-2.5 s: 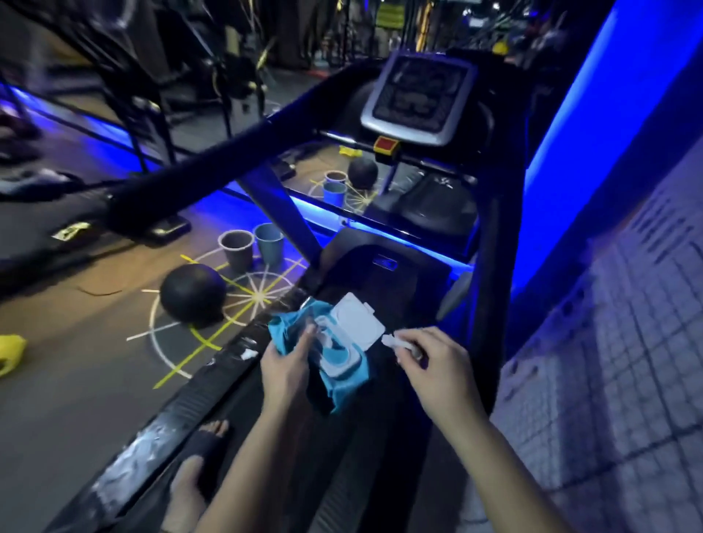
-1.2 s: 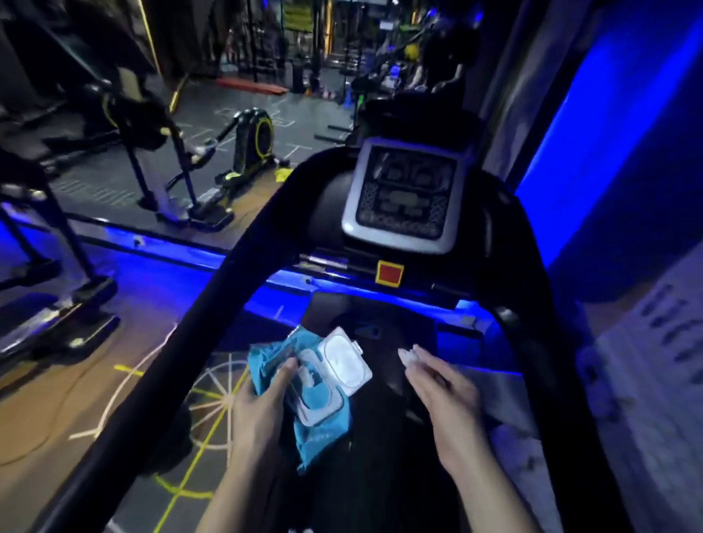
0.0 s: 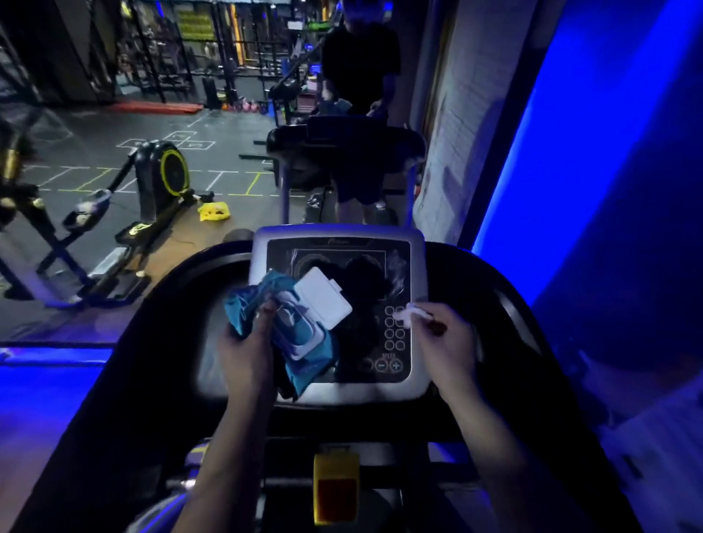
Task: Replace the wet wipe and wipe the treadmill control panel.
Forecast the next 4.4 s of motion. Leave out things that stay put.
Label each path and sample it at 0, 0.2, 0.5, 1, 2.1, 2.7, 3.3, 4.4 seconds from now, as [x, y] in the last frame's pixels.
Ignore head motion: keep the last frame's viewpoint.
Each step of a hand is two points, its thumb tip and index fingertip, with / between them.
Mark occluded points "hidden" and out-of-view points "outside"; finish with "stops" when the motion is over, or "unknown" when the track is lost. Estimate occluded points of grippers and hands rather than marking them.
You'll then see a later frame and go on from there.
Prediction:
teal wet wipe pack with white flip lid: [288, 327] [247, 306] [242, 297] [267, 307] [281, 336] [283, 333] [278, 335] [249, 352]
small crumpled white wet wipe: [411, 314] [409, 280] [393, 242] [397, 268] [398, 264] [428, 267] [379, 308] [388, 258]
left hand: [268, 303]/[264, 302] [224, 291]/[210, 293] [220, 285]/[205, 284] [244, 291]/[234, 289] [258, 320]/[248, 318] [260, 316]/[252, 314] [255, 319]/[249, 315] [226, 337]/[218, 337]
right hand: [414, 316]/[410, 306] [412, 283]/[407, 271] [401, 248]/[394, 235] [404, 265]/[397, 264] [407, 268]/[401, 259] [427, 265]/[426, 258] [376, 315]/[373, 308] [399, 261]/[389, 252]

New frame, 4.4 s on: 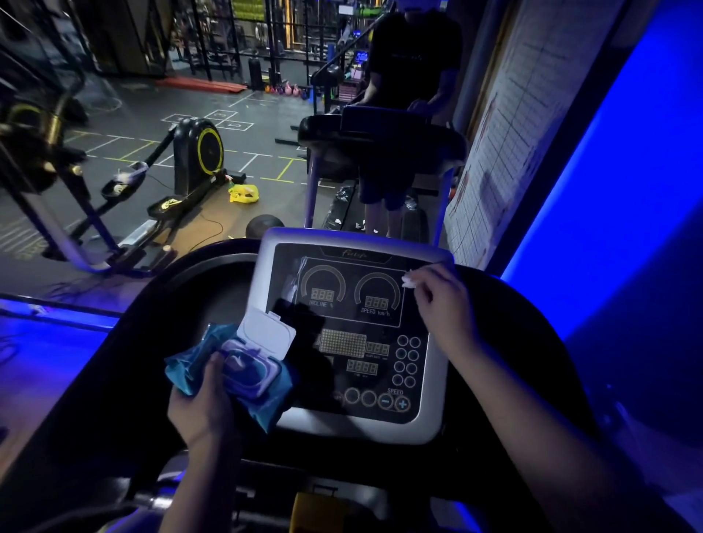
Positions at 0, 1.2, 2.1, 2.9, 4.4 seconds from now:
teal wet wipe pack with white flip lid: [238, 369] [237, 371] [177, 380] [161, 352] [167, 340]
small crumpled white wet wipe: [409, 281] [374, 321] [346, 302] [286, 276] [287, 282]
left hand: [215, 351]/[207, 348] [209, 354]/[201, 351] [142, 371]/[136, 369] [123, 342]/[117, 343] [135, 328]/[129, 329]
right hand: [420, 286]/[410, 274] [379, 326]/[372, 314] [355, 300]/[347, 293] [293, 272]/[286, 270] [304, 294]/[288, 279]

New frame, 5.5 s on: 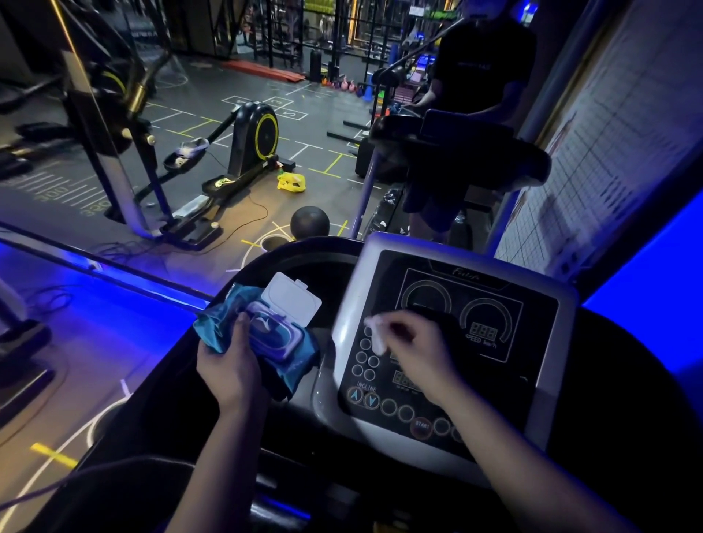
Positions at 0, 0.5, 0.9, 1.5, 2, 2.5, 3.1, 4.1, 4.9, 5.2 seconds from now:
teal wet wipe pack with white flip lid: [265, 332] [265, 331] [263, 336] [265, 337] [258, 341] [255, 342] [264, 348] [277, 352] stops
small crumpled white wet wipe: [376, 332] [396, 303] [349, 369] [365, 327] [400, 303] [404, 343] [380, 361] [386, 352] [480, 353] [395, 363]
left hand: [238, 315]/[228, 314] [240, 315]/[230, 313] [237, 318]/[227, 316] [242, 320]/[232, 318] [233, 325]/[222, 324] [231, 326]/[221, 324] [242, 330]/[231, 328] [257, 333]/[246, 329] stops
right hand: [387, 323]/[383, 316] [408, 308]/[396, 291] [357, 369]/[347, 359] [377, 332]/[362, 323] [401, 312]/[400, 303] [409, 342]/[413, 334] [388, 377]/[376, 361] [389, 357]/[386, 346] [479, 354]/[486, 356] [394, 373]/[398, 367]

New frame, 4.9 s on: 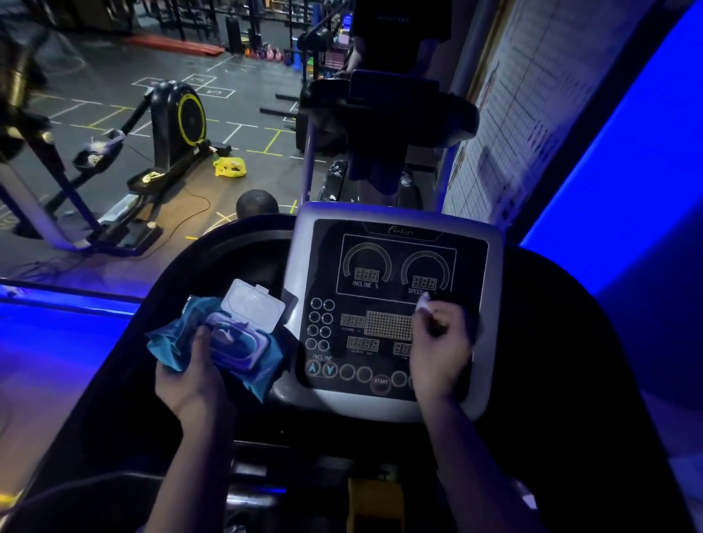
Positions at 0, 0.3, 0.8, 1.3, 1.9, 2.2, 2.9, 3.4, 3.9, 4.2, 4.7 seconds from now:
teal wet wipe pack with white flip lid: [224, 341] [226, 343] [228, 352] [230, 344] [214, 350] [220, 362] [211, 434] [203, 527] outside outside hidden
small crumpled white wet wipe: [423, 303] [344, 329] [388, 268] [435, 326] [325, 354] [380, 353] [337, 351] [393, 391] [350, 485] [362, 522] outside
left hand: [197, 328]/[185, 324] [199, 328]/[187, 325] [200, 337]/[188, 333] [202, 330]/[190, 327] [185, 338]/[168, 340] [191, 349]/[174, 350] [177, 426]/[157, 427] [168, 522]/[146, 522] outside outside unknown
right hand: [422, 305]/[428, 306] [345, 339]/[348, 332] [392, 277]/[390, 265] [441, 321]/[436, 314] [324, 361]/[321, 350] [384, 352]/[379, 341] [346, 357]/[337, 343] [394, 383]/[390, 378] [356, 473]/[344, 473] [366, 509]/[357, 511] outside

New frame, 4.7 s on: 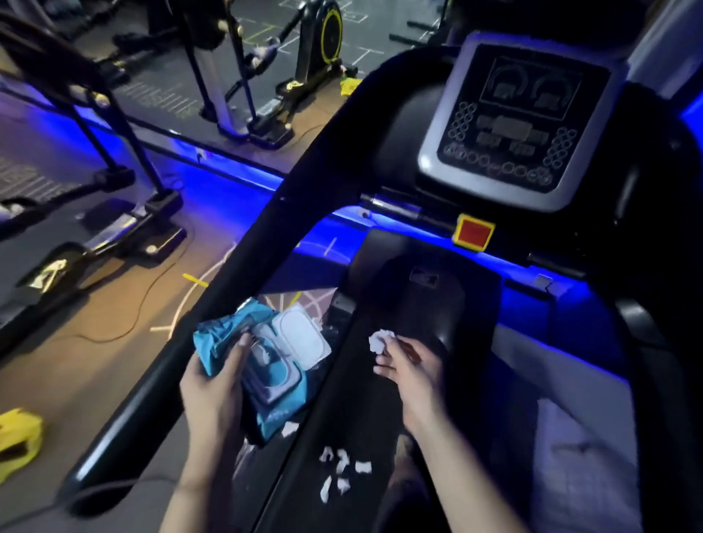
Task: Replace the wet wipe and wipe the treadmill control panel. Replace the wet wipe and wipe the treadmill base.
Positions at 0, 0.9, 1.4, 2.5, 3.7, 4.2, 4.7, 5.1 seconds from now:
teal wet wipe pack with white flip lid: [261, 365] [264, 525] outside outside outside outside outside outside
left hand: [245, 336]/[240, 333] [249, 492]/[244, 484] outside outside outside outside outside outside
right hand: [388, 340]/[385, 338] [306, 466]/[313, 486] outside outside outside outside outside outside

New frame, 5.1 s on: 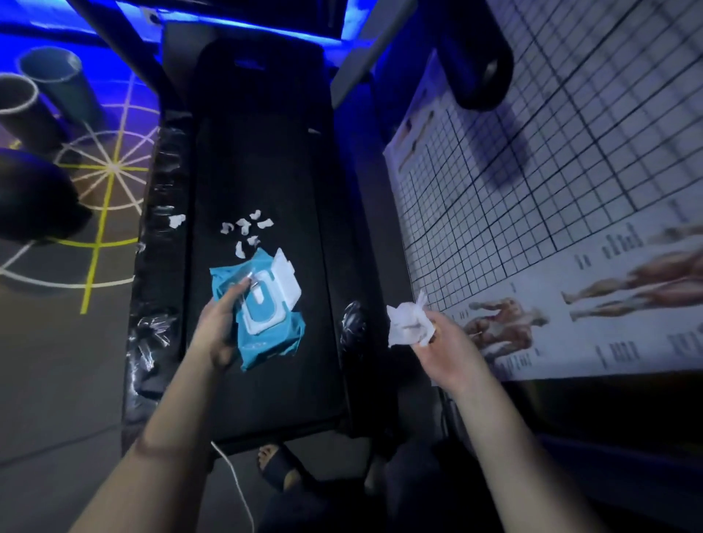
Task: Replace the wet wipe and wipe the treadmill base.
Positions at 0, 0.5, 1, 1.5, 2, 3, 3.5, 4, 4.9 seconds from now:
teal wet wipe pack with white flip lid: [260, 308] [275, 348] [310, 322] [312, 312] [318, 295] [314, 307] stops
larger white wet wipe: [410, 323] [415, 344] [390, 358] [369, 320] [367, 294] [357, 300] [353, 296] [357, 309] [361, 311]
left hand: [250, 280]/[255, 282] [271, 326]/[272, 327] [308, 306]/[305, 307] [310, 301]/[308, 303] [316, 284]/[315, 284] [311, 300]/[312, 299] stops
right hand: [420, 309]/[408, 303] [419, 336]/[412, 336] [390, 362]/[389, 355] [370, 319]/[371, 315] [370, 293]/[368, 289] [362, 307]/[351, 303] [359, 302]/[349, 298] [365, 314]/[355, 312] [370, 316]/[363, 314]

